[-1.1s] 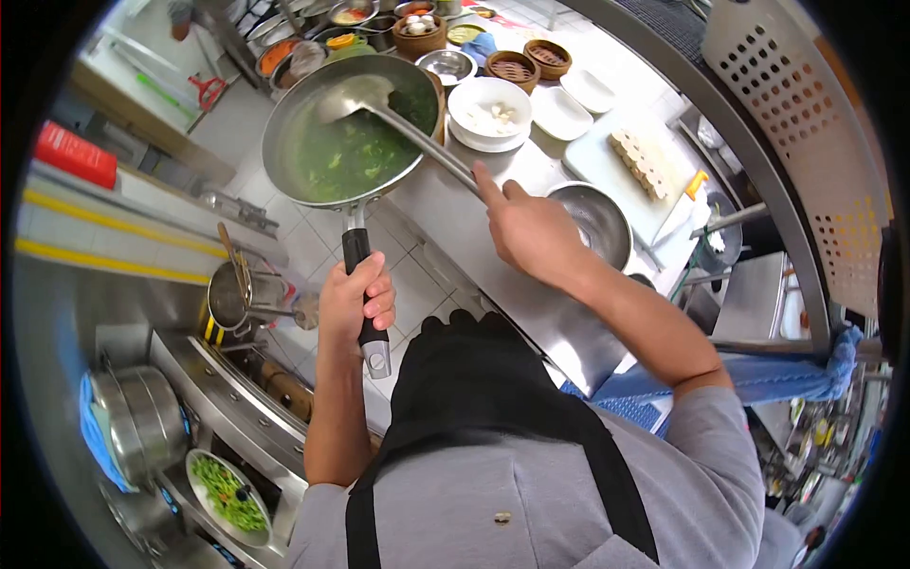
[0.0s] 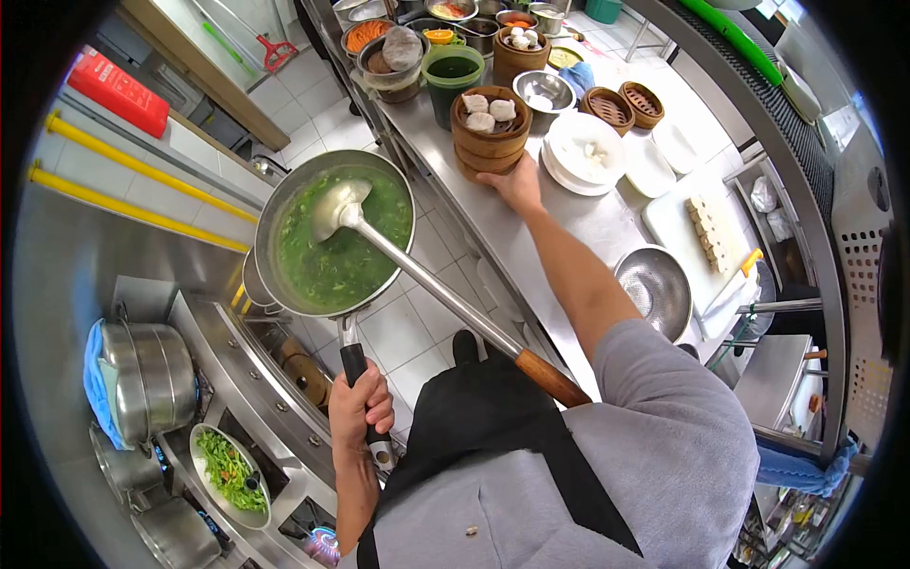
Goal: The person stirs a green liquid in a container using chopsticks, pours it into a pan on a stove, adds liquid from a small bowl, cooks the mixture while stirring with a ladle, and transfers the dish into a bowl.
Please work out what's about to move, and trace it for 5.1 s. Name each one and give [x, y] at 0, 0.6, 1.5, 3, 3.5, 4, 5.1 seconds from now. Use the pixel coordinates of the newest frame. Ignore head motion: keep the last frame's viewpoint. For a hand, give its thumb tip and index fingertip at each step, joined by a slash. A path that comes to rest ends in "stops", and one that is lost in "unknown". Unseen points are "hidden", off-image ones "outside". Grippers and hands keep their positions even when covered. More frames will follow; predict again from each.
steel pan with black handle: [336, 235] [323, 233] [318, 218] [324, 209] [336, 206] [418, 206] [584, 135]
long steel ladle with wooden handle: [441, 294] [424, 283] [408, 265] [404, 251] [416, 259] [511, 303] [661, 207]
stack of bamboo steamers with dumplings: [491, 131] [459, 131] [463, 99] [434, 93] stops
left hand: [372, 361]/[371, 370] [358, 352]/[358, 364] [347, 333]/[346, 345] [349, 326]/[348, 337] [359, 327]/[354, 339] [395, 330]/[391, 341] [566, 215]/[553, 216]
right hand: [480, 174]/[513, 146] [444, 171]/[493, 157] [442, 133]/[494, 131] [422, 128]/[460, 126] [436, 125]/[466, 123] [506, 361]/[531, 319] [667, 243]/[665, 208]

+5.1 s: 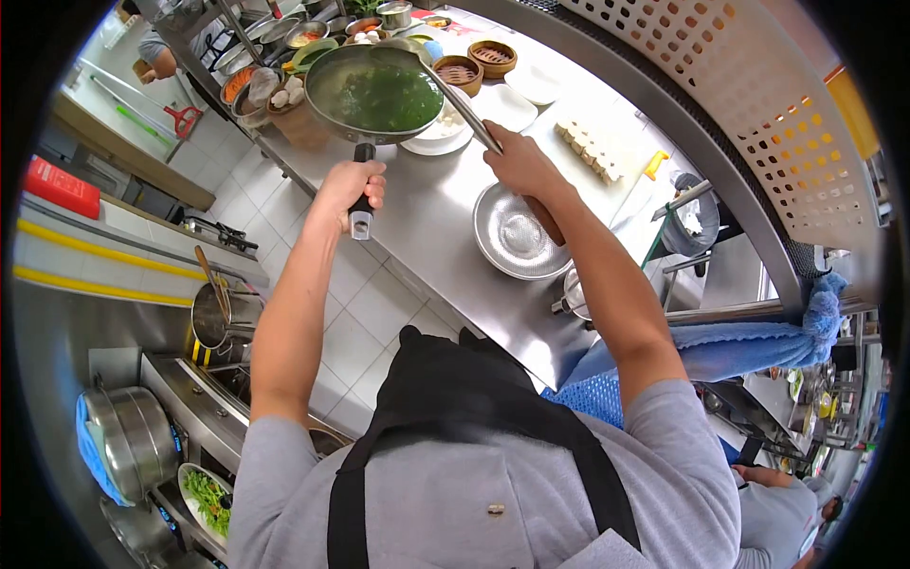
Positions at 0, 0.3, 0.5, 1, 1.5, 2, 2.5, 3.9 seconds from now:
steel pan with black handle: [374, 94] [379, 90] [379, 85] [379, 75] [381, 67] [383, 57] [386, 58] [401, 57]
long steel ladle with wooden handle: [475, 124] [482, 120] [486, 118] [457, 105] [466, 129] [466, 107] [476, 83] [494, 108]
left hand: [383, 163]/[372, 168] [382, 156]/[372, 160] [380, 150]/[372, 156] [378, 145]/[370, 149] [375, 142]/[369, 144] [373, 140]/[365, 145] [370, 143]/[365, 150] [363, 142]/[354, 146]
right hand: [491, 151]/[484, 124] [498, 144]/[490, 113] [499, 144]/[494, 118] [476, 128]/[466, 95] [510, 166]/[481, 128] [511, 145]/[484, 107] [522, 127]/[494, 90] [511, 144]/[506, 103]

